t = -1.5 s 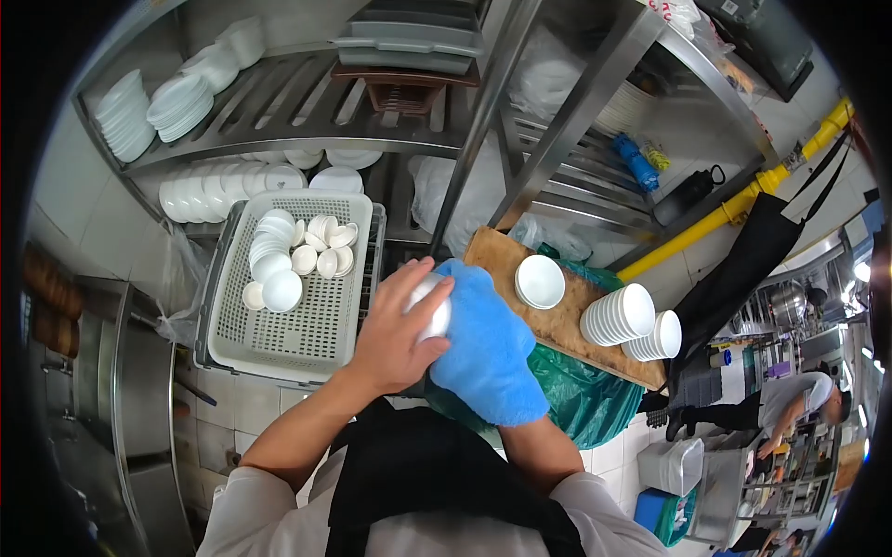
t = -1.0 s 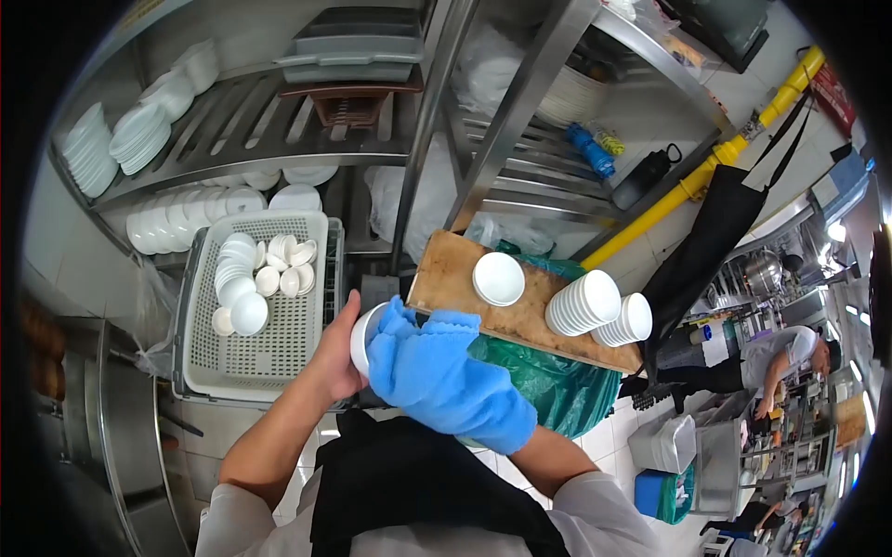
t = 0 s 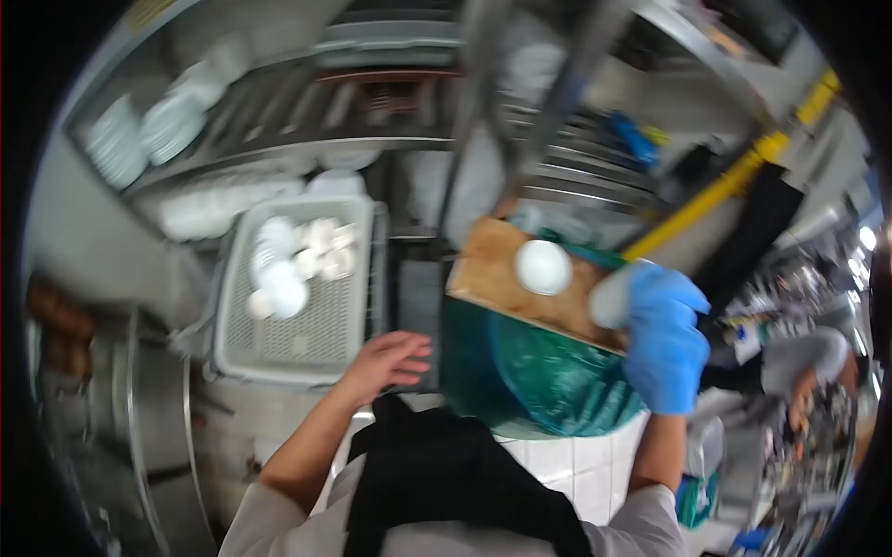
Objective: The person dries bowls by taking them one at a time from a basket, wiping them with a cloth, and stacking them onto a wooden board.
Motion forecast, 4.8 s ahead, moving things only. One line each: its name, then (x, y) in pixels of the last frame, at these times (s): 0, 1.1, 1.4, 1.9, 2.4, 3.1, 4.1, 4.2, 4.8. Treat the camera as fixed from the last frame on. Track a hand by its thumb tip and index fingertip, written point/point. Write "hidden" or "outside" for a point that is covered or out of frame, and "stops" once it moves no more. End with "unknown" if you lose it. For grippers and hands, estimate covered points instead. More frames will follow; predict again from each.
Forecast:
blue cloth: (665, 334) (491, 365) (437, 344) (461, 332) (470, 330) (487, 357) (665, 402) (707, 396) (702, 356)
small white bowl: (287, 297) (338, 297) (381, 313) (407, 320) (396, 299) (430, 322) (619, 346) (685, 335) (684, 320)
left hand: (412, 339)/(423, 343) (299, 286)/(322, 269) (346, 296)/(381, 281) (373, 293)/(403, 292) (430, 323)/(434, 313) (438, 338)/(440, 295) (449, 324)/(475, 363) (450, 336)/(470, 365) (500, 349)/(497, 345)
right hand: (679, 290)/(676, 289) (460, 358)/(459, 337) (411, 334)/(413, 306) (398, 307)/(395, 267) (420, 330)/(436, 276) (439, 342)/(449, 298) (629, 391)/(647, 360) (683, 375)/(700, 354) (699, 335)/(709, 327)

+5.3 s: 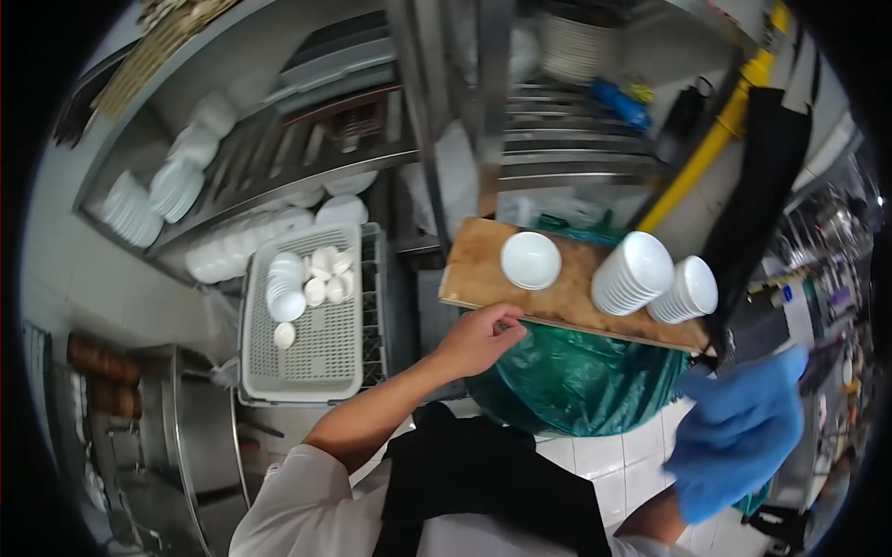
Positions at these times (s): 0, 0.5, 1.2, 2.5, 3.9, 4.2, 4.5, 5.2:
blue cloth: (736, 432) (466, 411) (404, 412) (419, 363) (735, 345) (721, 332) (765, 345) (738, 419)
small white bowl: (288, 305) (288, 305) (298, 318) (381, 322) (713, 280) (708, 282) stops
left hand: (515, 330)/(513, 314) (298, 299)/(305, 306) (281, 315)/(285, 312) (321, 298)/(356, 288) (456, 356)/(474, 360) (484, 355)/(495, 355) (607, 289)/(580, 270) (634, 259)/(625, 255)
right hand: (714, 354)/(734, 334) (442, 429)/(437, 407) (365, 404)/(356, 388) (375, 345)/(380, 288) (730, 291)/(745, 281) (713, 284)/(713, 266) (775, 293)/(776, 286) (788, 397)/(774, 372)

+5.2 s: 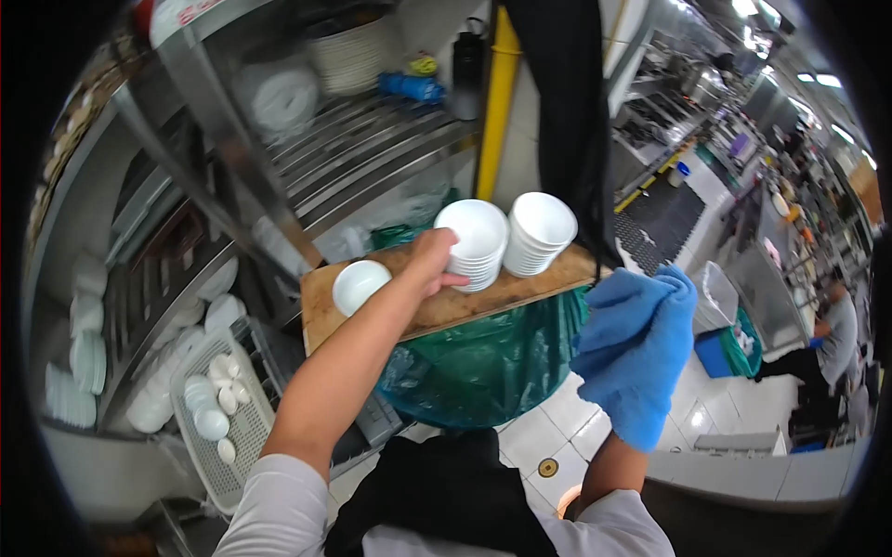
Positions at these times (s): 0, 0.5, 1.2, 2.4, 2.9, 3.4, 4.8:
blue cloth: (638, 348) (571, 405) (389, 462) (211, 479) (239, 455) (291, 426) (392, 379)
small white bowl: (212, 423) (212, 423) (212, 423) (226, 453) (223, 453) (254, 436) (344, 336)
short stack of white bowls: (361, 287) (366, 289) (337, 290) stops
left hand: (456, 236)/(454, 233) (349, 294)/(340, 283) (284, 311)/(282, 313) (211, 454)/(216, 440) (221, 447)/(239, 437) (255, 450)/(263, 445) (313, 411)/(341, 407)
right hand: (694, 296)/(663, 274) (549, 389)/(572, 341) (362, 470)/(348, 452) (205, 480)/(186, 461) (222, 475)/(195, 446) (260, 443)/(245, 395) (363, 355)/(363, 341)

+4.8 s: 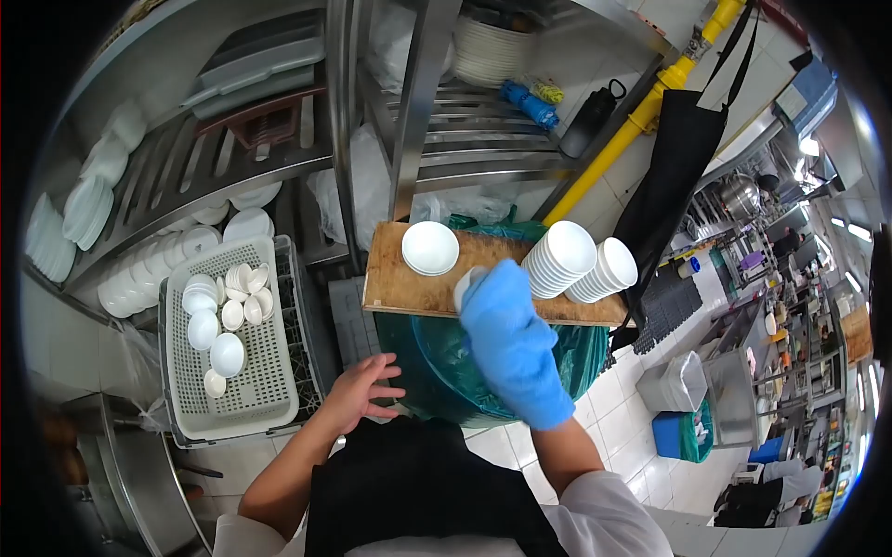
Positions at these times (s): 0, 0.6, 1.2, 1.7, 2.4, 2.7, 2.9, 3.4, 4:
blue cloth: (510, 341) (518, 313) (457, 375) (382, 387) (371, 380) (372, 373) (373, 366) (419, 377) (411, 388)
small white bowl: (471, 290) (473, 272) (483, 271) stops
small white bowl: (227, 354) (227, 354) (231, 356) (283, 336) (329, 353) (318, 329) (346, 374) (349, 348) (357, 347)
left hand: (378, 354)/(391, 360) (311, 381)/(305, 375) (245, 369)/(241, 369) (238, 324)/(262, 309) (280, 339)/(321, 332) (334, 361)/(339, 357) (343, 363)/(348, 358) (315, 340)/(317, 308) (328, 306)/(368, 318)
right hand: (488, 312)/(494, 299) (498, 258)/(492, 260) (432, 351)/(427, 330) (351, 379)/(340, 348) (318, 375)/(298, 313) (307, 373)/(299, 312) (317, 392)/(301, 312) (369, 368)/(363, 309) (380, 368)/(365, 344)

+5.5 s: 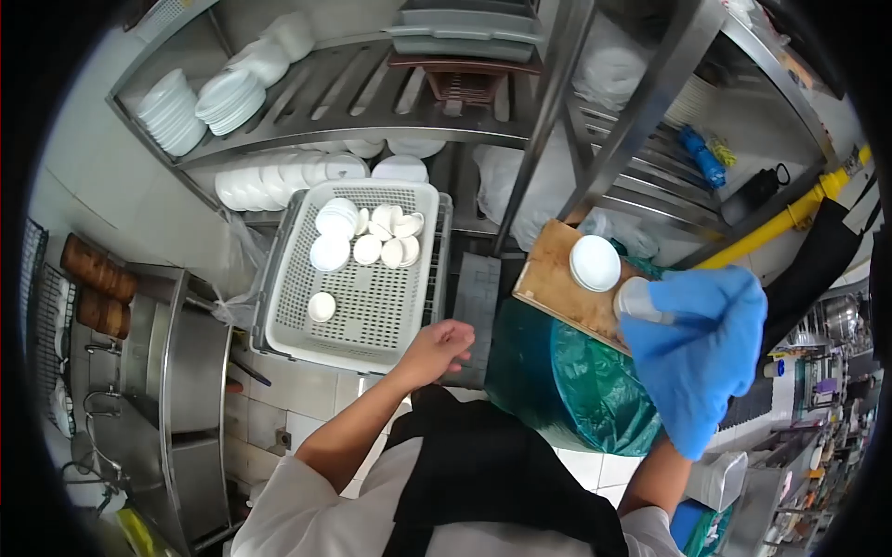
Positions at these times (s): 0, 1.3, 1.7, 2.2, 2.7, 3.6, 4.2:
blue cloth: (697, 348) (575, 388) (609, 366) (588, 375) (592, 388) (572, 390) (678, 369)
small white bowl: (636, 298) (654, 307) (654, 307) (654, 307) (654, 307) (654, 307) hidden
small white bowl: (329, 252) (474, 318) (557, 372) (549, 305) (536, 332) (512, 335) (649, 299)
left hand: (470, 337)/(468, 332) (432, 283)/(467, 282) (550, 354)/(559, 348) (560, 341)/(558, 328) (503, 281)/(534, 293) (508, 280)/(541, 316) (509, 342)/(527, 385)
right hand: (710, 322)/(709, 309) (531, 366)/(556, 324) (545, 360)/(559, 304) (558, 327)/(574, 302) (529, 361)/(567, 302) (532, 369)/(533, 345) (666, 343)/(679, 304)

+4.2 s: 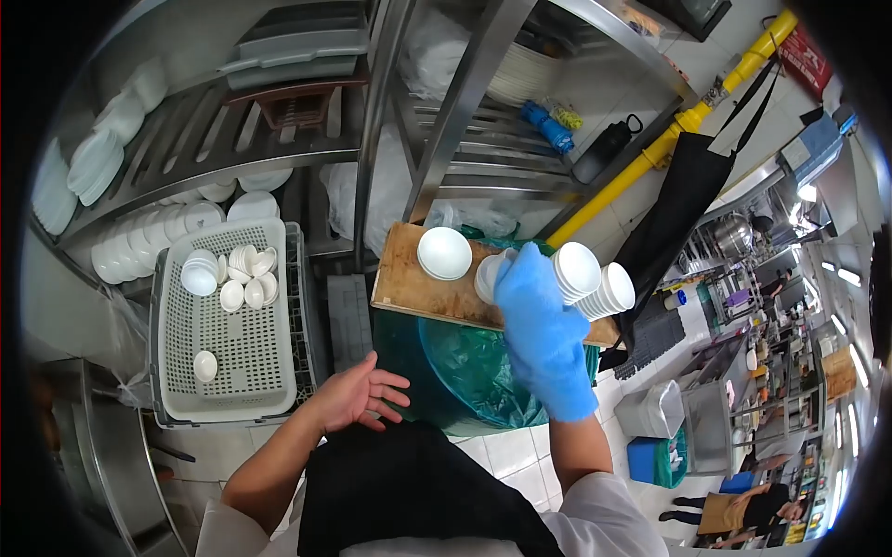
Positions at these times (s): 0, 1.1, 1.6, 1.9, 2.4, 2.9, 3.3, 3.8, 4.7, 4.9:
blue cloth: (544, 331) (530, 319) (397, 383) (347, 394) (403, 397) (407, 365) (404, 351) (377, 379) (423, 370) (421, 373)
small white bowl: (199, 277) (199, 277) (199, 271) (203, 300) (227, 334) (286, 329) (318, 340) (323, 344) (348, 352) (350, 350)
left hand: (371, 352)/(405, 388) (229, 296)/(231, 295) (207, 272)/(209, 280) (202, 295)/(206, 299) (207, 341)/(214, 326) (254, 316)/(277, 299) (358, 362)/(363, 348) (321, 333)/(341, 334) (329, 339)/(335, 311) (379, 371)/(365, 323)
right hand: (524, 310)/(525, 270) (566, 239)/(541, 236) (391, 320)/(381, 307) (302, 384)/(302, 353) (351, 393)/(343, 351) (362, 350)/(363, 302) (356, 350)/(349, 297) (318, 351)/(322, 295) (378, 355)/(374, 307) (375, 358)/(375, 311)

